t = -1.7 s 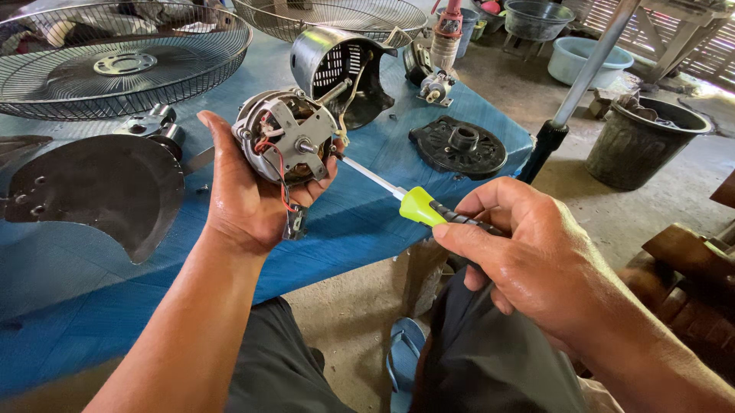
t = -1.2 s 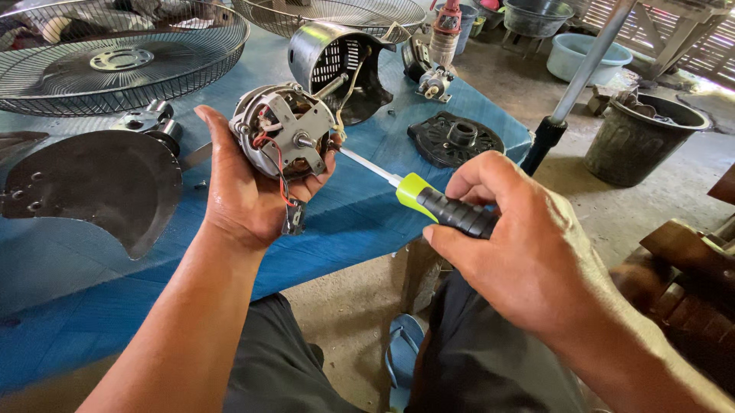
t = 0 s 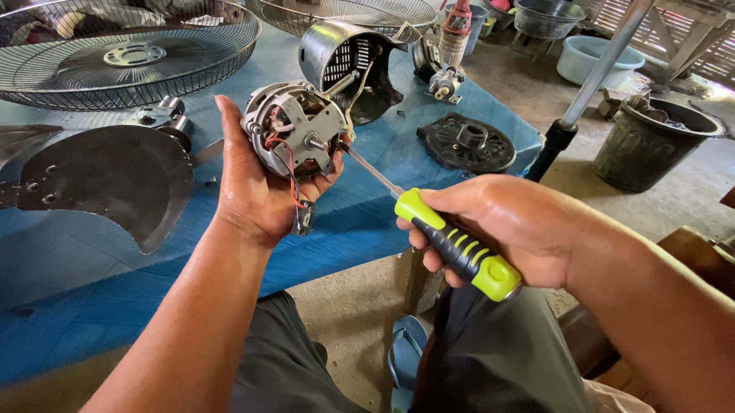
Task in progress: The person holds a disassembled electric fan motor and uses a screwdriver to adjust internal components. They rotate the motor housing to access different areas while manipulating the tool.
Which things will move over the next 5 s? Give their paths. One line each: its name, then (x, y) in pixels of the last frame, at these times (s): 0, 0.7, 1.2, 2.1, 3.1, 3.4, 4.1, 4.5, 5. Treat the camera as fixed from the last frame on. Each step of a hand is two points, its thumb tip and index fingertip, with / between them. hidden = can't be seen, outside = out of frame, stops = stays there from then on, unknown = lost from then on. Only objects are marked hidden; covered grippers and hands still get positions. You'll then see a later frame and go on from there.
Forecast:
silver electric fan motor: (295, 132) (312, 135) (321, 142) (323, 142) (314, 138) (304, 135) (294, 130) (290, 127) (286, 131)
green and black screwdriver: (424, 217) (423, 235) (421, 236) (429, 231) (423, 235) (418, 231) (419, 205) (420, 204) (415, 208)
left hand: (211, 99)/(309, 96) (257, 91)/(309, 93) (275, 104)/(312, 101) (276, 104)/(314, 104) (233, 88)/(310, 96) (216, 84)/(308, 94) (194, 103)/(303, 98) (198, 106)/(301, 98) (192, 104)/(300, 99)
right hand: (406, 191)/(397, 226) (418, 224)/(407, 239) (416, 233)/(410, 251) (416, 222)/(426, 242) (411, 218)/(410, 247) (410, 216)/(411, 244) (412, 177)/(404, 207) (405, 209)/(412, 201) (415, 183)/(401, 210)

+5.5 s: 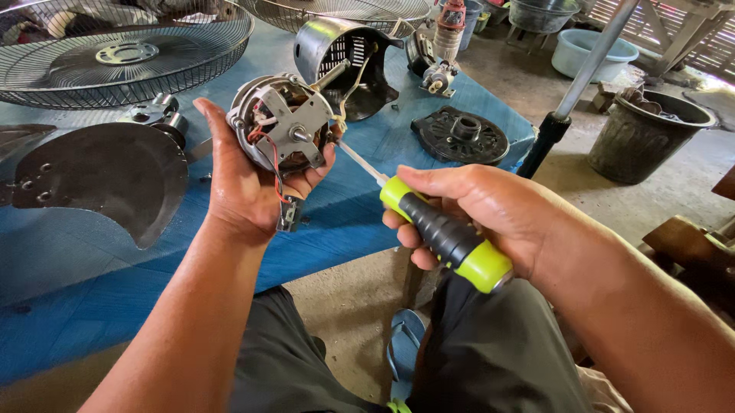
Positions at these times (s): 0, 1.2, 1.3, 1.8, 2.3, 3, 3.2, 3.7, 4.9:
silver electric fan motor: (283, 124) (290, 123) (290, 124) (286, 123) (279, 121) (281, 126) (281, 125) (282, 123) (330, 135)
green and black screwdriver: (410, 204) (411, 213) (412, 213) (412, 206) (448, 205) (419, 184) (417, 183) (416, 184) (422, 229)
left hand: (190, 103)/(295, 92) (191, 93)/(297, 88) (193, 94)/(298, 88) (191, 95)/(299, 92) (192, 101)/(294, 88) (192, 106)/(293, 94) (194, 108)/(294, 94) (192, 103)/(295, 92) (280, 97)/(301, 75)
right hand: (405, 171)/(394, 203) (383, 209)/(391, 216) (387, 205)/(394, 215) (405, 190)/(407, 212) (456, 211)/(455, 234) (437, 215)/(447, 184) (431, 215)/(444, 184) (439, 223)/(452, 195) (422, 253)/(433, 234)

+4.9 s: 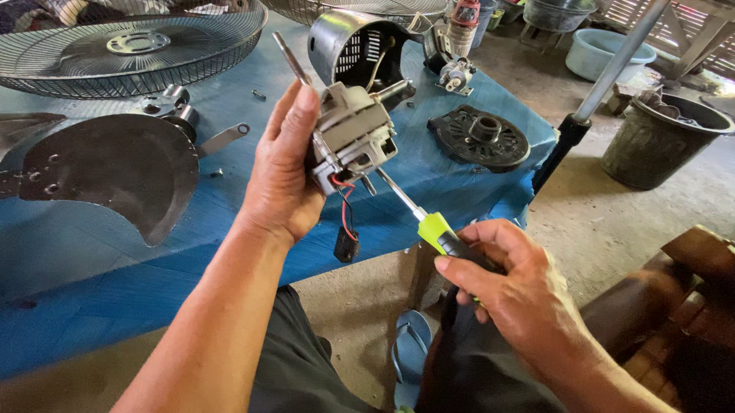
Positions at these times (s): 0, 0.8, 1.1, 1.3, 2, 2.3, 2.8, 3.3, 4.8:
silver electric fan motor: (349, 134) (352, 140) (353, 140) (354, 141) (352, 143) (339, 129) (322, 126) (321, 127) (327, 123)
green and black screwdriver: (439, 235) (438, 236) (438, 236) (439, 239) (436, 248) (443, 249) (449, 206) (385, 174) (389, 165)
left hand: (301, 94)/(320, 70) (313, 101)/(323, 97) (316, 102)/(324, 97) (315, 102)/(324, 98) (309, 99)/(328, 90) (271, 79)/(327, 82) (239, 78)/(318, 83) (232, 75)/(320, 84) (238, 72)/(329, 87)
right hand: (439, 260)/(449, 240) (439, 260)/(451, 255) (445, 264)/(452, 250) (452, 254)/(446, 253) (448, 263)/(443, 263) (459, 276)/(456, 267) (419, 242)/(429, 230) (347, 187)/(354, 191) (348, 169)/(352, 185)

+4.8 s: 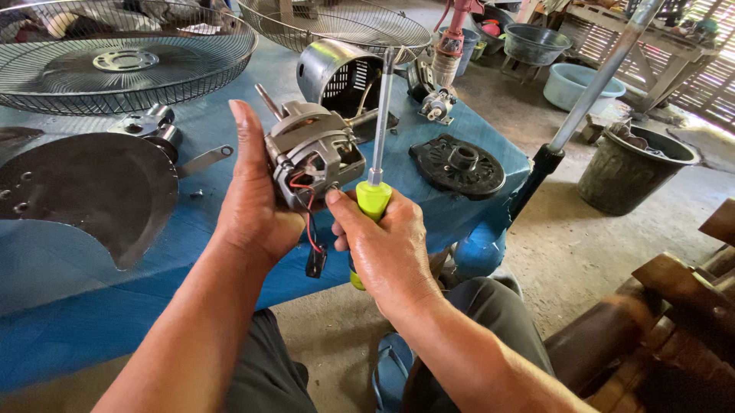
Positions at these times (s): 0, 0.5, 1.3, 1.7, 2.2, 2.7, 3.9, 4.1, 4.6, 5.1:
silver electric fan motor: (314, 154) (318, 159) (311, 159) (312, 157) (310, 159) (304, 159) (310, 157) (307, 156) (293, 151) (295, 150)
green and black screwdriver: (373, 195) (374, 199) (372, 210) (374, 205) (370, 196) (365, 195) (369, 197) (365, 189) (401, 211) (420, 212)
left hand: (228, 105)/(316, 119) (236, 112)/(324, 123) (227, 111)/(322, 124) (231, 107)/(317, 123) (230, 109)/(314, 121) (224, 109)/(314, 121) (243, 108)/(316, 122) (242, 108)/(314, 121) (218, 107)/(295, 115) (219, 106)/(296, 115)
right hand: (333, 198)/(336, 213) (334, 197)/(335, 212) (331, 210)/(335, 224) (332, 205)/(336, 219) (327, 193)/(329, 209) (321, 196)/(329, 213) (326, 201)/(333, 217) (320, 190)/(329, 206) (361, 207)/(365, 229) (385, 203)/(387, 222)

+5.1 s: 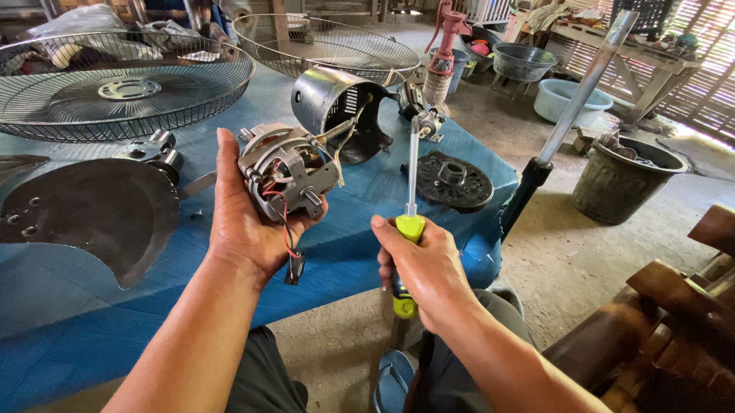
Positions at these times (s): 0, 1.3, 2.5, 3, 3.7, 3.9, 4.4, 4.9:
silver electric fan motor: (287, 171) (270, 176) stops
green and black screwdriver: (410, 226) (394, 267) (386, 276) (387, 270) (383, 269) (388, 261) (385, 270) (387, 270)
left hand: (214, 133)/(288, 137) (186, 154)/(283, 143) (211, 149)/(286, 138) stops
right hand: (375, 218)/(379, 236) (394, 294)/(406, 302) (406, 260)/(376, 293) (397, 244)/(365, 282) (375, 245)/(374, 283) (393, 226)/(363, 267) (387, 237)/(365, 271) (381, 233)/(372, 263)

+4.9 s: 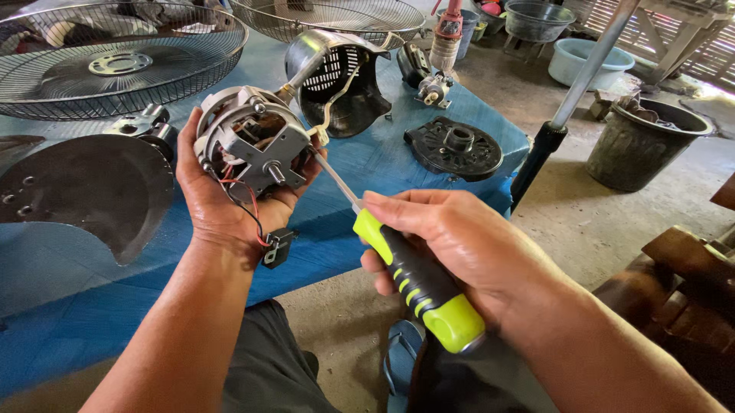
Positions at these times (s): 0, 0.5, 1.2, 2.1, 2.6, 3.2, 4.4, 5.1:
silver electric fan motor: (254, 140) (250, 138) (265, 141) (276, 140) (281, 142) (279, 141) (285, 142) (284, 140)
green and black screwdriver: (380, 236) (377, 235) (386, 213) (401, 206) (410, 212) (406, 216) (411, 223) (409, 224)
left hand: (185, 111)/(263, 97) (182, 111)/(256, 94) (192, 105)/(261, 95) (204, 101)/(271, 95) (218, 99)/(282, 99) (214, 102)/(280, 98) (226, 97)/(287, 98) (225, 98)/(288, 99)
right hand: (373, 198)/(365, 230) (384, 199)/(365, 241) (365, 236)/(379, 225) (383, 229)/(406, 225) (394, 216)/(410, 228) (399, 192)/(397, 226) (387, 218)/(395, 221) (405, 199)/(399, 234)

